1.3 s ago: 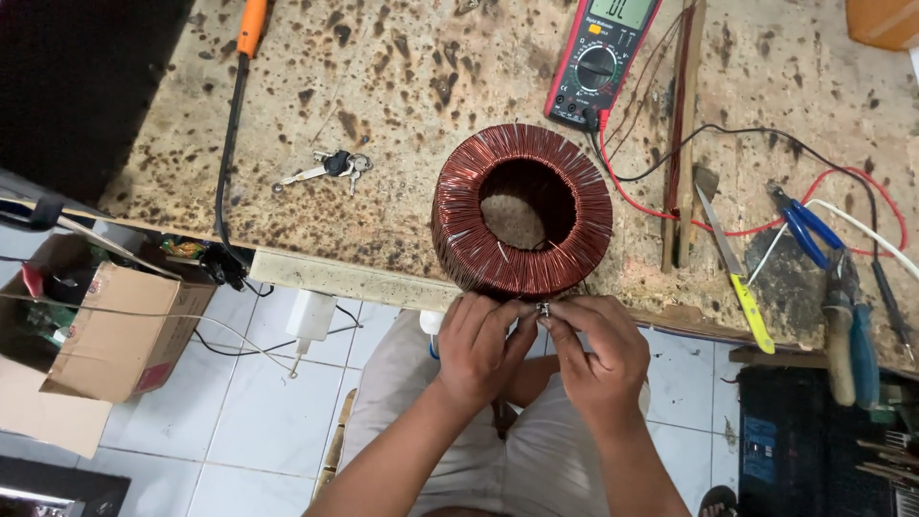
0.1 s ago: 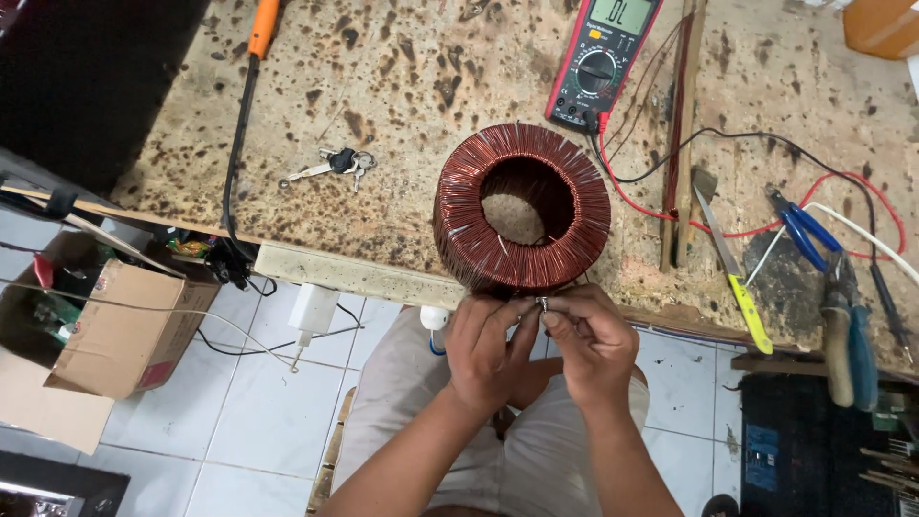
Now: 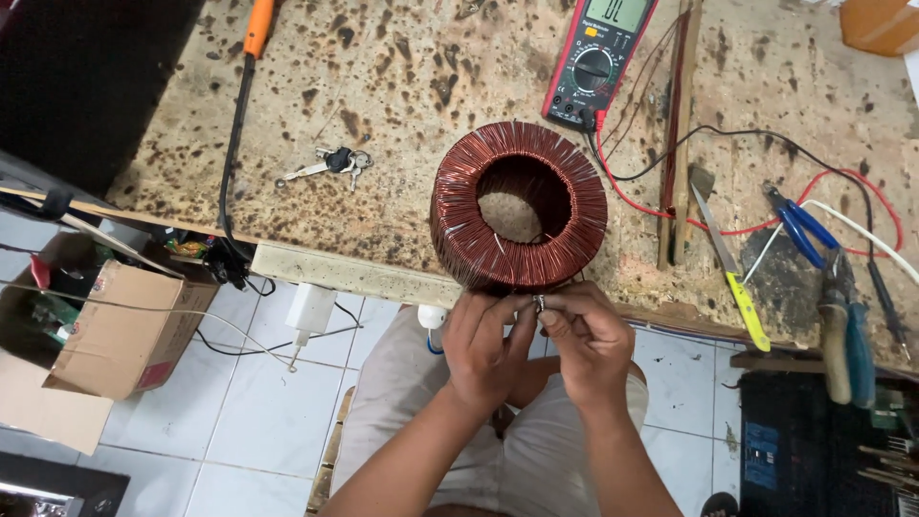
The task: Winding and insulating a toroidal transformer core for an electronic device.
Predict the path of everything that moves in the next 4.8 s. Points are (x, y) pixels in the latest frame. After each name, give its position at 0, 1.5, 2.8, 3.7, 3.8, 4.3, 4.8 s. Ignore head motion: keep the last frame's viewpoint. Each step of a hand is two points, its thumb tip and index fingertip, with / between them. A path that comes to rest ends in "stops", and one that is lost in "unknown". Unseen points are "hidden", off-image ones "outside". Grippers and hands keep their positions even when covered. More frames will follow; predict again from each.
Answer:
left hand: (525, 294)/(526, 298) (527, 298)/(529, 301) (532, 306)/(534, 302) (526, 316)/(532, 308) (526, 318)/(533, 309) (529, 319)/(538, 309) (525, 312)/(539, 303)

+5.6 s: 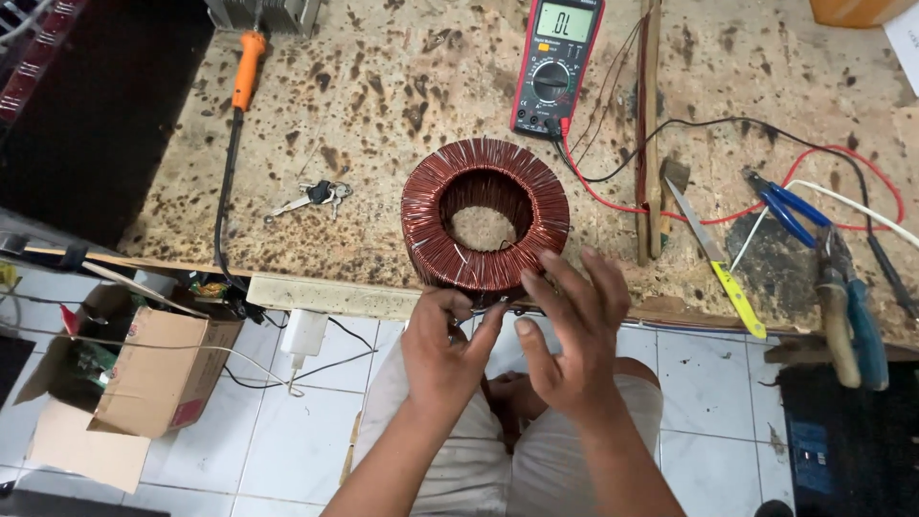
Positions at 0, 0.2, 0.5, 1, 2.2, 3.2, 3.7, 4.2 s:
short blue power wire: (475, 312) (476, 306) (472, 307) (467, 336) (457, 356) (457, 356) (437, 358) hidden
left hand: (498, 306)/(461, 309) (500, 306)/(459, 314) (492, 300)/(456, 308) (421, 340)/(439, 348) (498, 300)/(458, 225) (479, 298)/(446, 234) stops
right hand: (527, 318)/(528, 279) (519, 296)/(504, 261) (508, 287)/(506, 258) (518, 314)/(555, 260) (544, 385)/(531, 393) (587, 342)/(592, 326) (513, 306)/(512, 302) (497, 303)/(504, 306)

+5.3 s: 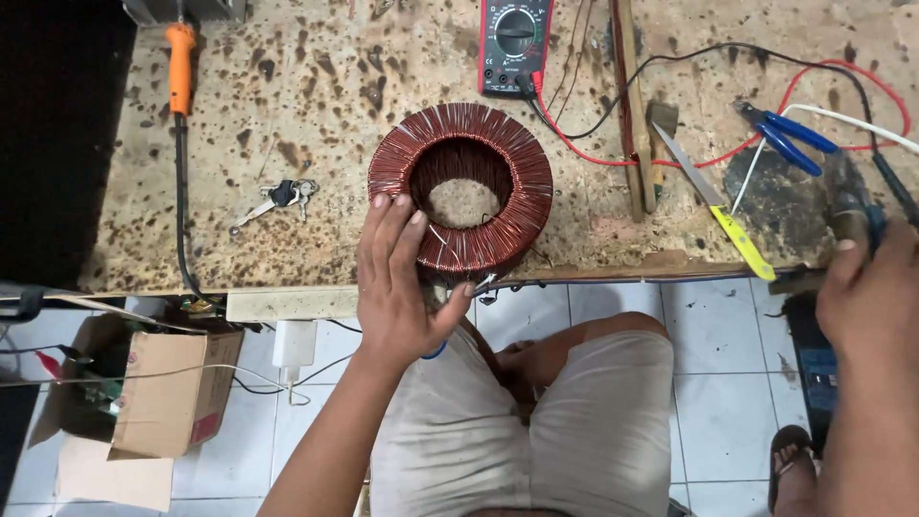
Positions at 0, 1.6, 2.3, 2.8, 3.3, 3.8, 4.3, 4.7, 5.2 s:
pliers with teal and tan handles: (853, 213) hidden (542, 285) (539, 353) (518, 343) (504, 365) (508, 352) (492, 353) (615, 354)
left hand: (467, 279)/(420, 219) (471, 335)/(442, 269) (475, 299)/(437, 239) (484, 294)/(436, 237) (490, 293)/(438, 236) (485, 297)/(437, 236) (484, 294)/(438, 236) (482, 294)/(437, 238) (494, 289)/(438, 238)
right hand: (855, 242)/(888, 223) (525, 290)/(543, 321) (498, 293)/(527, 289) (521, 356)/(536, 318) (507, 359)/(530, 312) (491, 378)/(473, 368) (492, 363)/(511, 319) (478, 364)/(466, 356) (592, 358)/(584, 328)

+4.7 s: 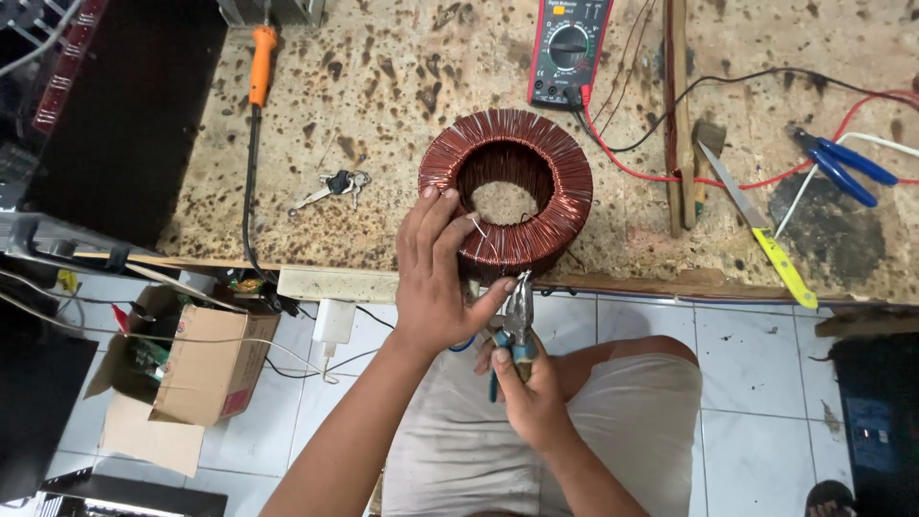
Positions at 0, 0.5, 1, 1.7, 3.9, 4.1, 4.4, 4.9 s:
pliers with teal and tan handles: (515, 335) (634, 346) (729, 203) stops
roll of black tape: hidden hidden hidden hidden outside (727, 444) (646, 413) (571, 395)
left hand: (511, 278)/(476, 220) (524, 275)/(476, 220) (524, 280)/(498, 289) unknown
right hand: (500, 351)/(489, 344) (612, 357)/(608, 330) (716, 234)/(761, 194) (702, 405)/(704, 390) outside (802, 435)/(763, 415) (663, 382)/(629, 384) (597, 432)/(600, 405)

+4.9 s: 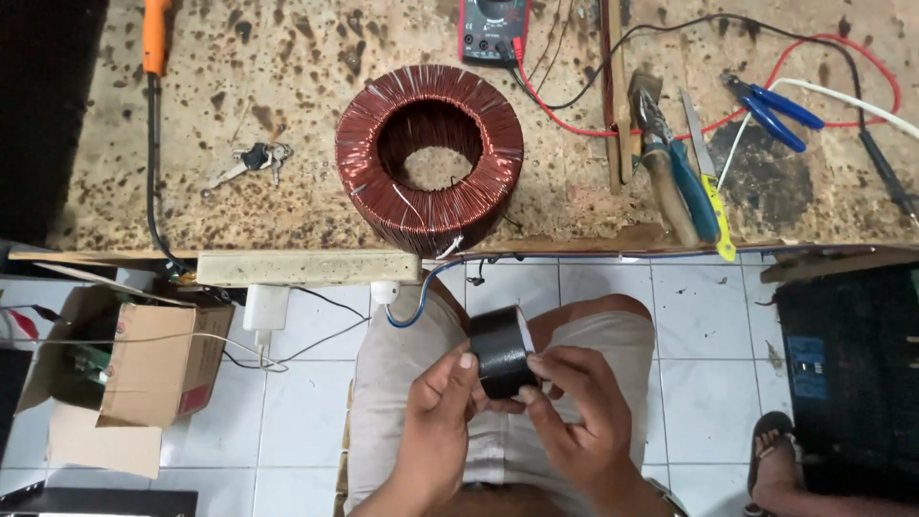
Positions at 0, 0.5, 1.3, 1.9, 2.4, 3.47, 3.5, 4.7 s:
roll of black tape: (504, 352) (476, 356) (446, 380) (431, 371) (433, 356) (432, 367) (431, 366) (442, 377)
left hand: (470, 353)/(505, 341) (502, 397)/(495, 385) (482, 427)/(473, 398) (467, 411)/(461, 387) (467, 408)/(461, 364) (457, 417)/(458, 377) (456, 418)/(459, 378) (455, 394)/(459, 390)
right hand: (531, 385)/(532, 358) (518, 377)/(511, 359) (493, 398)/(486, 394) (482, 393)/(473, 365) (489, 391)/(512, 332) (479, 389)/(477, 382) (482, 387)/(479, 382) (473, 389)/(476, 388)

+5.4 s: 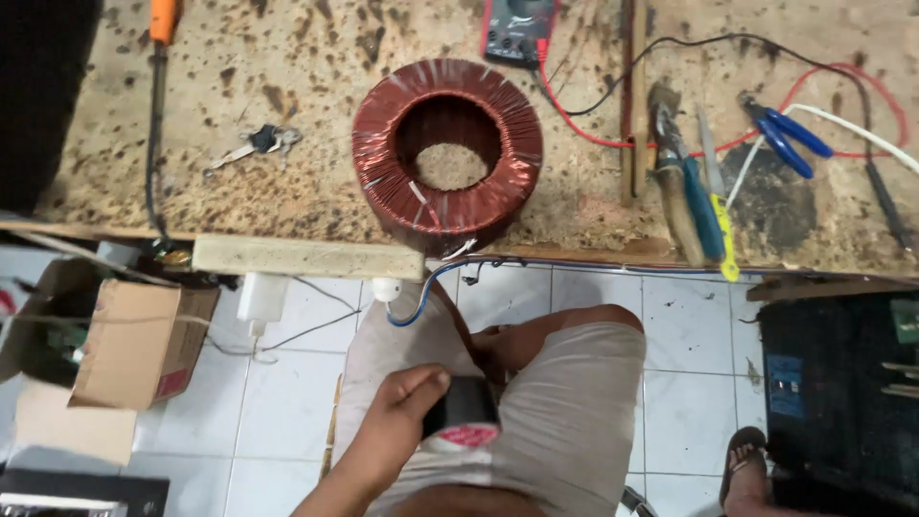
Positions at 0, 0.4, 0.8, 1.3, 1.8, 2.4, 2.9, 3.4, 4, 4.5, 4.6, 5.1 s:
roll of black tape: (459, 412) (585, 410) (855, 194) (838, 195) stops
small torn piece of tape: hidden (660, 370) (891, 179) (556, 337) (504, 354) (532, 343) (542, 344) (523, 294) (486, 255) (480, 254) (476, 255) (474, 260)
short blue power wire: (427, 294) (427, 294) (427, 294) (427, 294) (427, 294) (427, 294) (447, 277) (443, 273) (441, 278) (438, 284) (435, 285) (438, 275)
left hand: (449, 374)/(436, 405) (497, 383)/(512, 367) (457, 317)/(449, 301) (545, 386)/(540, 357) (487, 339)/(502, 362) (470, 352)/(496, 344) (464, 240)/(450, 249) (455, 245)/(452, 255) (456, 250)/(454, 251) (446, 252)/(443, 255) stops
right hand: (465, 451)/(493, 437) (635, 435)/(706, 389) (840, 195)/(896, 172) (551, 367)/(580, 360) (512, 419)/(496, 414) (550, 341)/(550, 337) (558, 341)/(550, 345) (538, 287)/(545, 277) (490, 241)/(501, 235) (488, 244)/(502, 242) (482, 250)/(494, 246) (482, 258)/(493, 251)

